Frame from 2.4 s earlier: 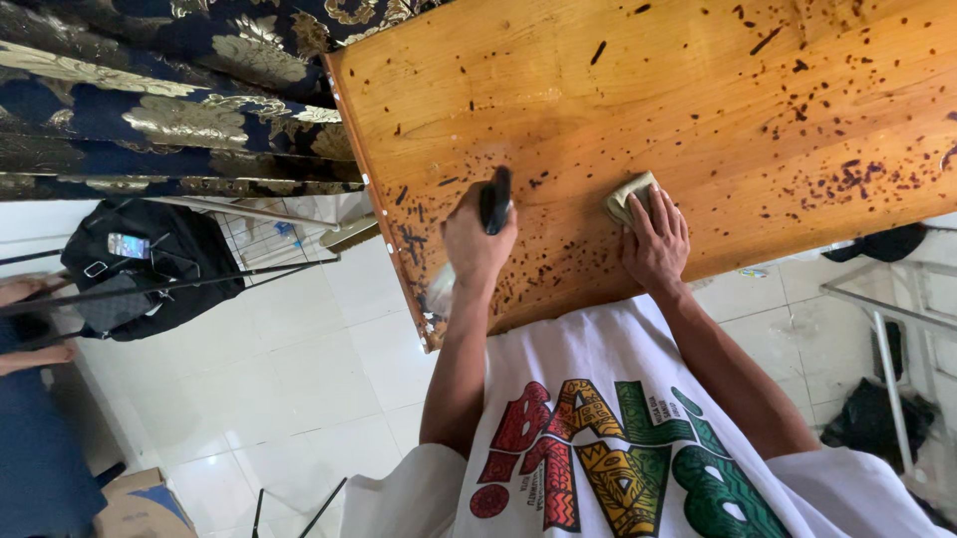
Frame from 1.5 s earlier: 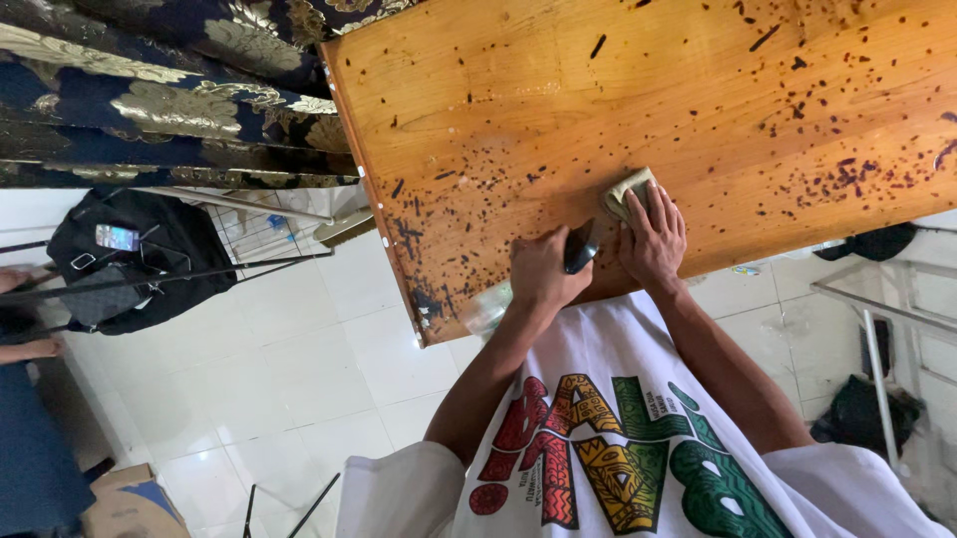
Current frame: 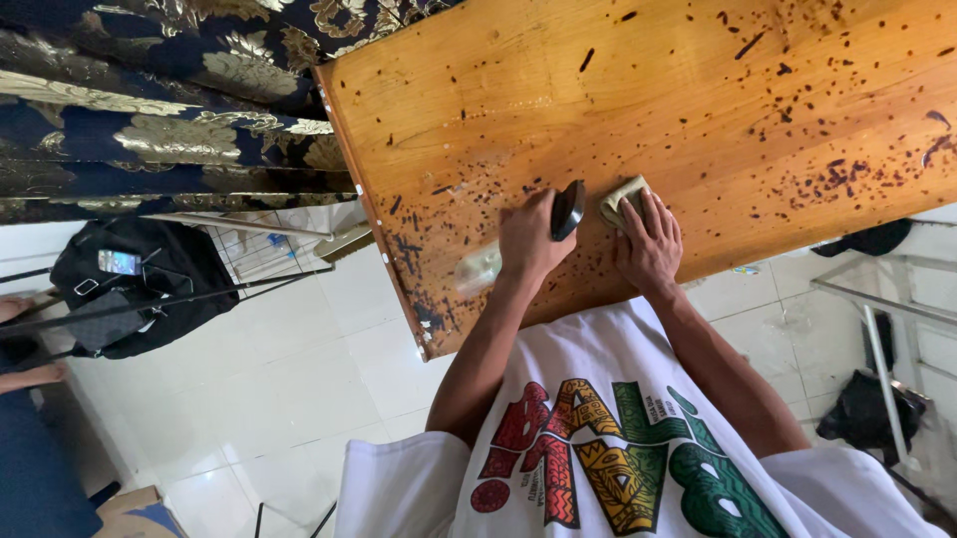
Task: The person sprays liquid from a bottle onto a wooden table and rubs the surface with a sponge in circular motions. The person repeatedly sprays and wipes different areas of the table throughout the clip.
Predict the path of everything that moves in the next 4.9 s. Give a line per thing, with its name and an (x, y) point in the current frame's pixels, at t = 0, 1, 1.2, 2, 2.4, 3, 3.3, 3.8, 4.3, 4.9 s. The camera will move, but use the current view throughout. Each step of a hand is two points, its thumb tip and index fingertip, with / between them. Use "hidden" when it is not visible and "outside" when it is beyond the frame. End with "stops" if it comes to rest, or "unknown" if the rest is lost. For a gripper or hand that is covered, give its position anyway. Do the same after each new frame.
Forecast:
clear spray bottle with black trigger: (523, 244) outside outside (604, 22) stops
pale yellow-green sponge: (627, 202) (623, 204) (626, 207) (627, 208) (628, 199) (544, 112) (518, 207) (501, 107) (544, 189) (491, 224)
left hand: (571, 218)/(557, 208) outside outside (528, 150)/(504, 121) (475, 237)/(451, 213) (478, 241)/(454, 217) (476, 240)/(453, 216) (477, 237)/(452, 214) (482, 239)/(453, 215) (472, 241)/(436, 216)
right hand: (620, 229)/(624, 200) (618, 237)/(622, 205) (619, 238)/(624, 206) (622, 237)/(627, 206) (624, 228)/(629, 194) (543, 137)/(542, 95) (531, 237)/(517, 208) (515, 136)/(497, 101) (556, 211)/(538, 191) (518, 247)/(488, 228)

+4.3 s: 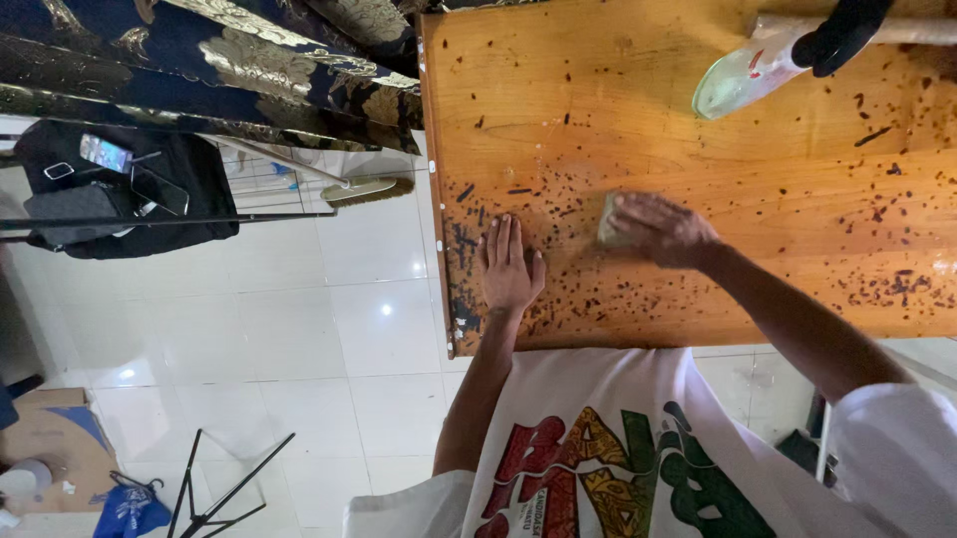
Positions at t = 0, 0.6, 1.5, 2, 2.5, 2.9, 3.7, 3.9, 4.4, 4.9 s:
pale yellow-green sponge: (616, 221) (549, 240) (606, 266) (575, 217) (683, 186) (588, 323) (602, 338) (663, 280) (551, 345) (528, 269)
left hand: (535, 253)/(513, 221) (531, 256)/(498, 219) (534, 253)/(503, 217) (534, 253)/(504, 220) (534, 260)/(504, 228) (529, 298)/(513, 272) (520, 332)/(493, 307) (524, 328)/(498, 303) (484, 326)/(478, 310) (473, 323)/(459, 291)
right hand: (621, 246)/(610, 221) (569, 270)/(546, 244) (617, 294)/(597, 274) (576, 248)/(573, 214) (682, 214)/(686, 176) (607, 342)/(588, 324) (621, 358)/(601, 342) (671, 308)/(665, 279) (571, 362)/(551, 347) (536, 298)/(526, 270)

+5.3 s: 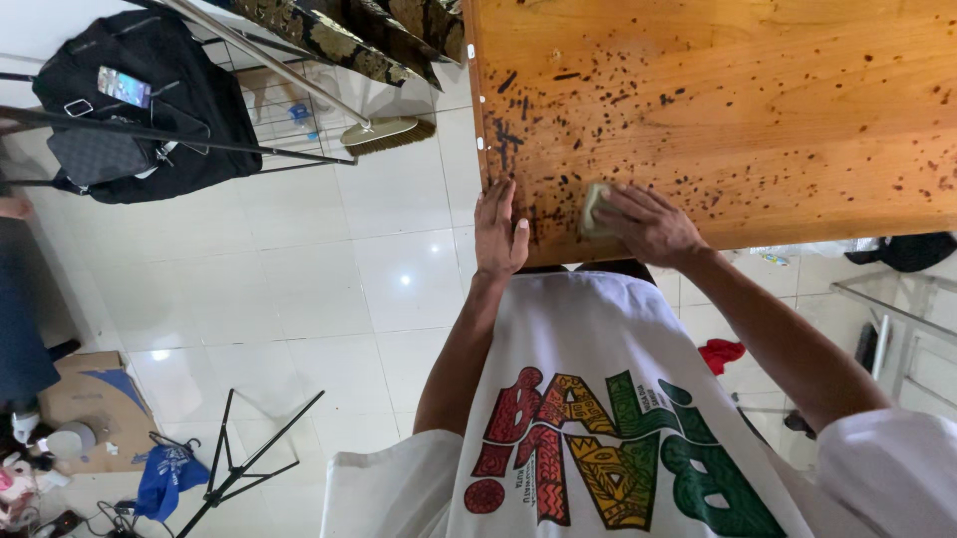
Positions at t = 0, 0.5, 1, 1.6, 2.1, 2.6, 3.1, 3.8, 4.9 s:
pale yellow-green sponge: (600, 211) (554, 249) (517, 184) (630, 49) (604, 143) (498, 8) outside (579, 21) outside
left hand: (525, 218)/(509, 183) (522, 226)/(503, 184) (510, 201)/(493, 163) (526, 164)/(494, 121) (531, 166)/(487, 106) (532, 157)/(490, 102) (536, 153)/(490, 96) (533, 150)/(487, 97) (532, 160)/(489, 105)
right hand: (618, 236)/(598, 215) (575, 268)/(551, 258) (538, 213)/(519, 197) (627, 91)/(624, 51) (626, 187)/(604, 151) (510, 51)/(491, 8) outside (589, 56)/(581, 16) (570, 2)/outside

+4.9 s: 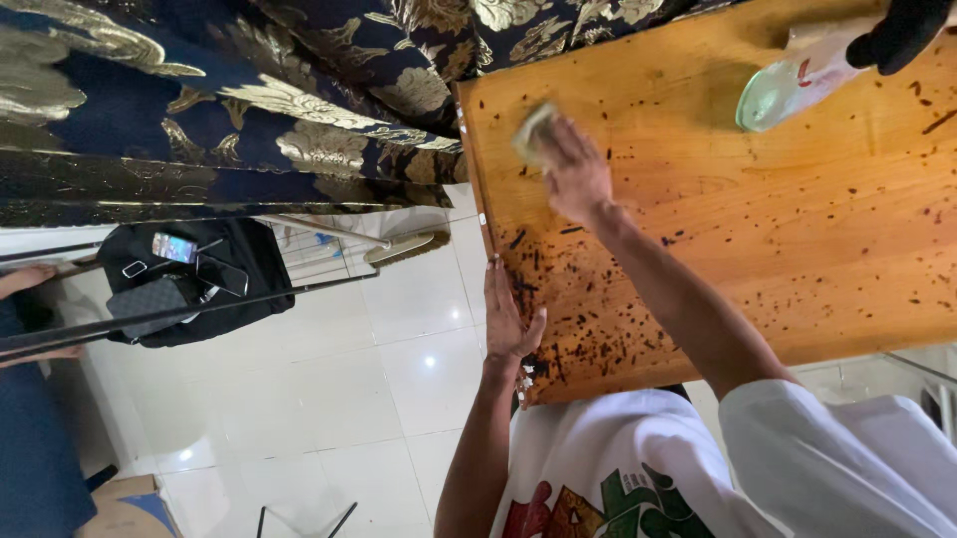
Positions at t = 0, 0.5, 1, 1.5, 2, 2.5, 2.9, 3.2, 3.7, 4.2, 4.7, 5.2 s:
pale yellow-green sponge: (537, 134) (660, 132) (598, 300) (582, 202) (702, 216) (609, 305) (582, 183) (570, 298) (558, 255) (725, 200) (617, 340) (596, 241)
left hand: (541, 308)/(499, 265) (545, 309)/(501, 266) (540, 305)/(513, 268) (541, 309)/(514, 274) (543, 309)/(512, 275) (539, 308)/(512, 274) (539, 310)/(503, 274) (543, 316)/(509, 273) (542, 313)/(507, 270) (540, 311)/(508, 274) (528, 317)/(510, 290) (553, 353)/(517, 320)
right hand: (559, 168)/(537, 136) (663, 167)/(665, 129) (614, 327)/(599, 300) (585, 240)/(581, 205) (705, 245)/(706, 214) (623, 331)/(609, 308) (583, 208)/(575, 180) (589, 323)/(571, 304) (567, 284)/(559, 256) (712, 226)/(726, 191) (639, 363)/(619, 344) (602, 262)/(591, 239)

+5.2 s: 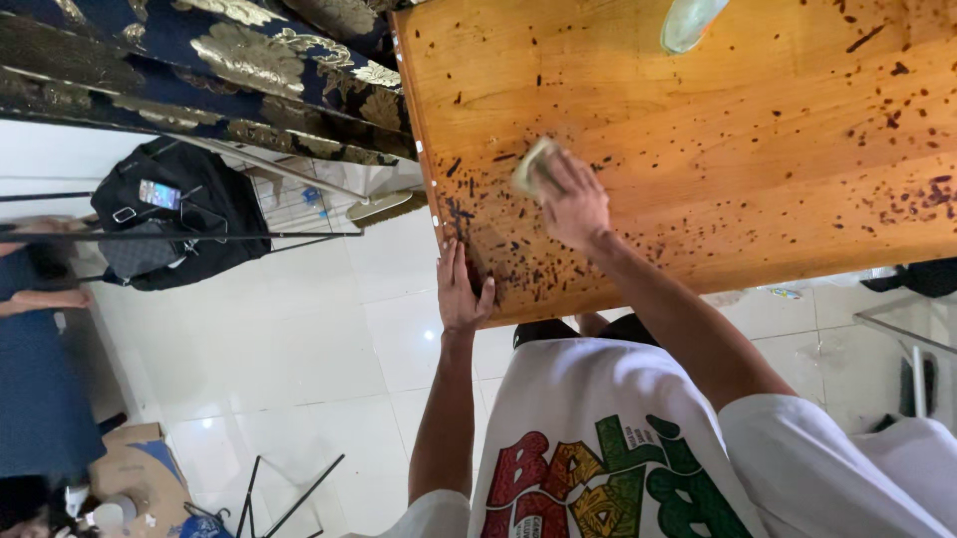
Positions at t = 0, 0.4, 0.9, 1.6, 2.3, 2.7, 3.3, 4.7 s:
clear spray bottle with black trigger: (694, 18) (694, 18) (694, 18) (694, 18) (694, 18) (694, 18) (694, 18) (518, 103)
pale yellow-green sponge: (537, 169) (622, 214) (516, 247) (516, 252) (511, 173) (612, 129) (526, 181) (688, 156)
left hand: (491, 278)/(457, 245) (493, 278)/(461, 244) (489, 278)/(463, 244) (490, 278)/(464, 247) (491, 274)/(462, 245) (495, 274)/(465, 242) (488, 277)/(462, 245) (541, 106)/(512, 107)
right hand: (543, 191)/(531, 166) (638, 237)/(620, 216) (542, 267)/(518, 251) (537, 273)/(516, 256) (528, 200)/(512, 176) (628, 158)/(617, 124) (551, 210)/(528, 184) (714, 186)/(697, 153)

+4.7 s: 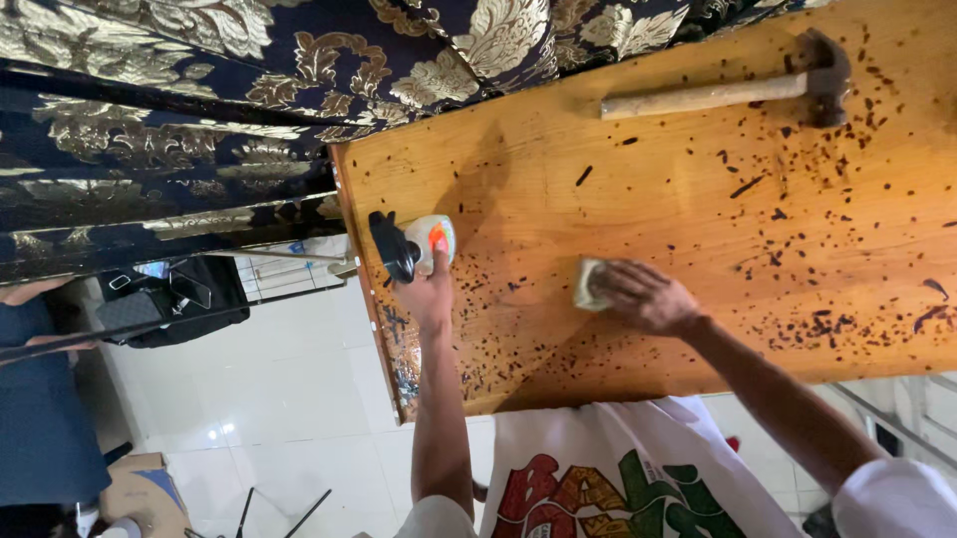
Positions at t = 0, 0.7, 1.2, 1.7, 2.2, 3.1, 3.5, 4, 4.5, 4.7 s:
clear spray bottle with black trigger: (419, 244) (403, 258) (406, 249) stops
pale yellow-green sponge: (594, 284) (516, 325) (603, 207) (573, 324) (467, 356) (586, 355) (562, 307) (701, 281) (660, 366) (737, 292)
left hand: (440, 247)/(416, 245) (427, 274)/(379, 258) (401, 333)/(370, 308) (405, 342)/(379, 316) (398, 346)/(373, 320) (409, 350)/(392, 330) (521, 380)/(514, 356) (538, 372)/(523, 350) stops
right hand: (619, 312)/(599, 284) (537, 356)/(517, 328) (589, 238)/(603, 204) (584, 358)/(576, 329) (480, 381)/(459, 355) (600, 385)/(583, 358) (574, 337)/(563, 304) (698, 309)/(704, 279) (680, 387)/(661, 365) (731, 319)/(742, 289)

